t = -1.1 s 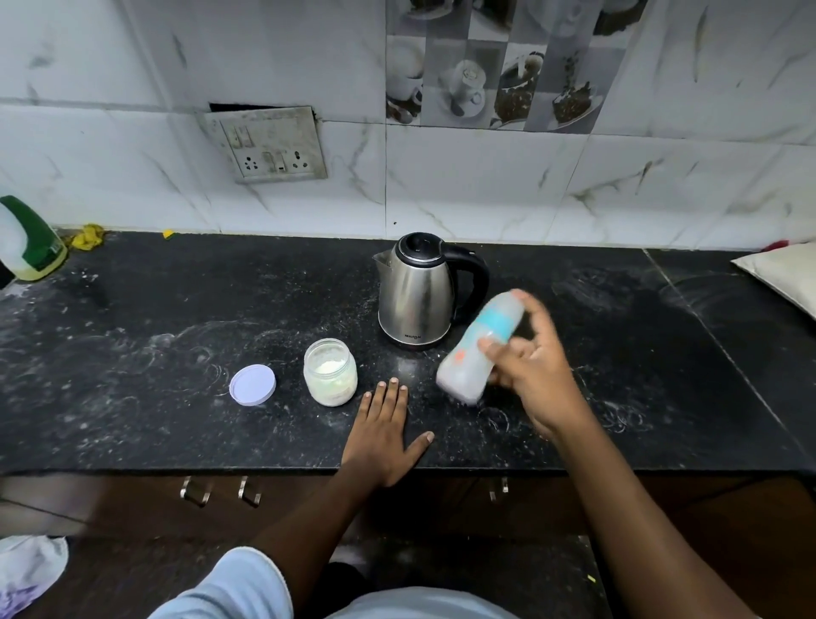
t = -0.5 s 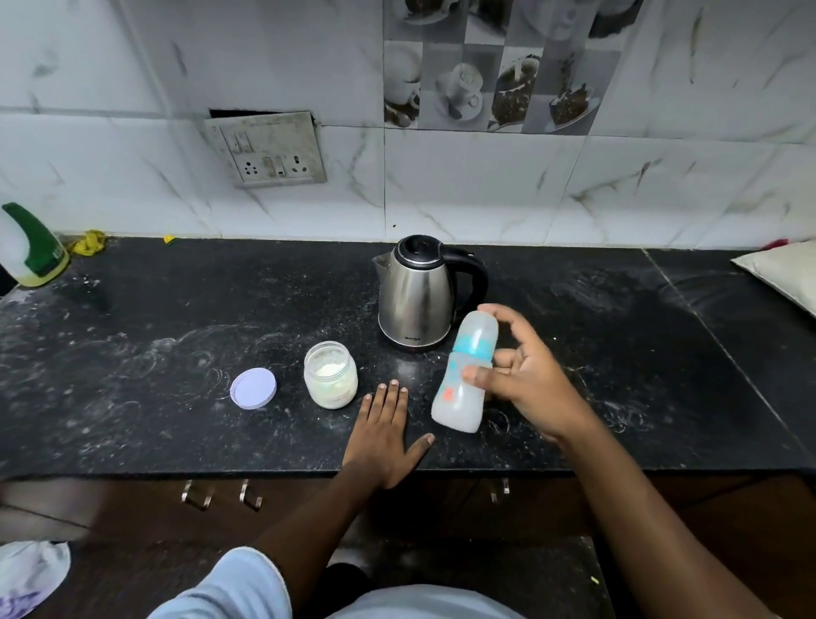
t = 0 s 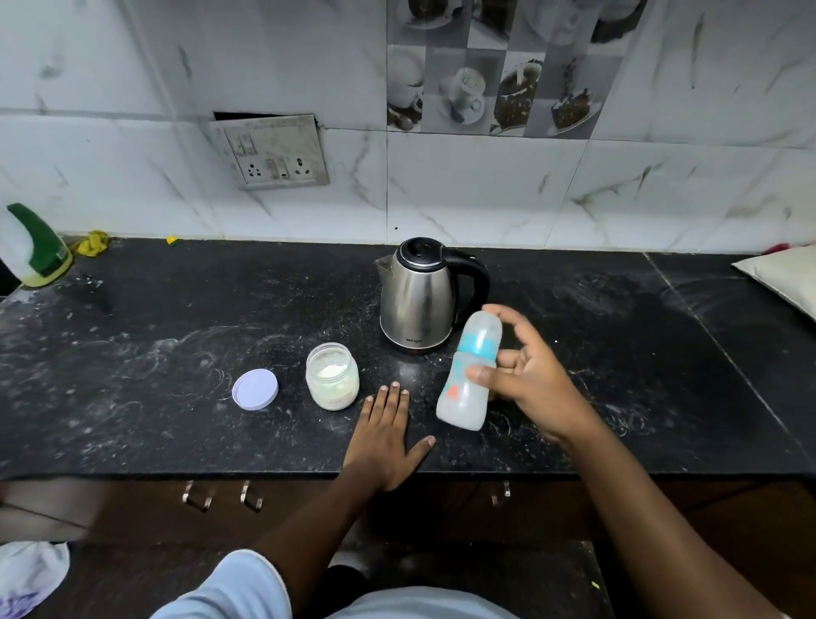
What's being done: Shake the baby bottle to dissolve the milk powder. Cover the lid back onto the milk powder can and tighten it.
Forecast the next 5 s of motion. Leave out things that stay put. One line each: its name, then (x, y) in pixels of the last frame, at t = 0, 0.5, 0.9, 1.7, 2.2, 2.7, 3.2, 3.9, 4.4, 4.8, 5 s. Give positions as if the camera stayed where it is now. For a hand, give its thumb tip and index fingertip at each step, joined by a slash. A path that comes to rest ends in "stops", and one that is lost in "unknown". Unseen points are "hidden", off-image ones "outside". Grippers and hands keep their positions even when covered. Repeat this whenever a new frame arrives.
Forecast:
baby bottle with teal collar: (469, 371) (461, 375) (485, 351) (473, 360) (451, 372) (452, 371) stops
round lavender jar lid: (255, 389) (255, 389) (255, 389) (255, 389) (255, 389) (255, 389) (255, 389) (257, 382) (270, 330) (309, 323) (328, 326)
left hand: (430, 436)/(402, 389) (430, 436)/(401, 389) (430, 435)/(402, 389) (429, 435)/(401, 389) (429, 434)/(401, 388) (430, 434)/(402, 388) (422, 412)/(395, 357) (285, 391)/(258, 350) (279, 326)/(276, 310) (305, 318)/(313, 303) (285, 319)/(291, 307)
right hand: (472, 367)/(487, 311) (466, 368)/(482, 314) (488, 347)/(511, 307) (466, 369)/(499, 309) (440, 386)/(469, 331) (441, 392)/(471, 340) (450, 359)/(461, 326) (316, 399)/(351, 326) (319, 353)/(348, 299) (303, 352)/(304, 291) (321, 357)/(320, 300)

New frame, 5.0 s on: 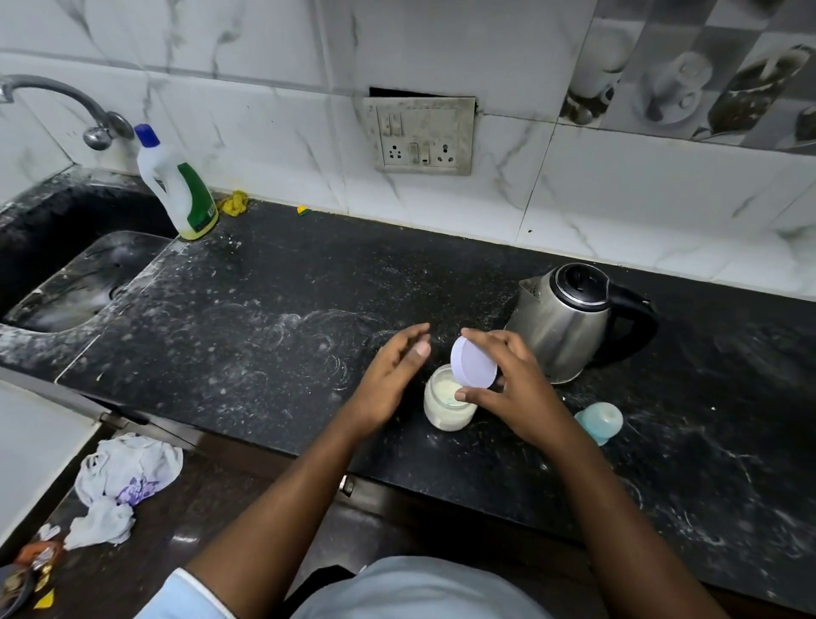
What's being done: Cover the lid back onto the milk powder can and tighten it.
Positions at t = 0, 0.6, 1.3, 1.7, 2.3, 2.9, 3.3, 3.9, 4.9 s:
round lavender jar lid: (473, 362) (452, 385) (452, 384) (449, 387) (454, 387) (455, 384) (448, 385) (450, 386) (457, 389)
left hand: (430, 347)/(429, 326) (472, 423)/(447, 372) (469, 425)/(448, 367) (465, 424)/(445, 368) (468, 427)/(449, 367) (467, 425)/(448, 367) (461, 425)/(447, 372) (464, 426)/(450, 377) (469, 439)/(421, 342)
right hand: (457, 392)/(466, 328) (465, 413)/(427, 368) (437, 388)/(479, 380) (452, 416)/(435, 357) (445, 417)/(439, 356) (445, 396)/(458, 374) (442, 410)/(431, 358) (449, 409)/(430, 363) (452, 398)/(443, 341)

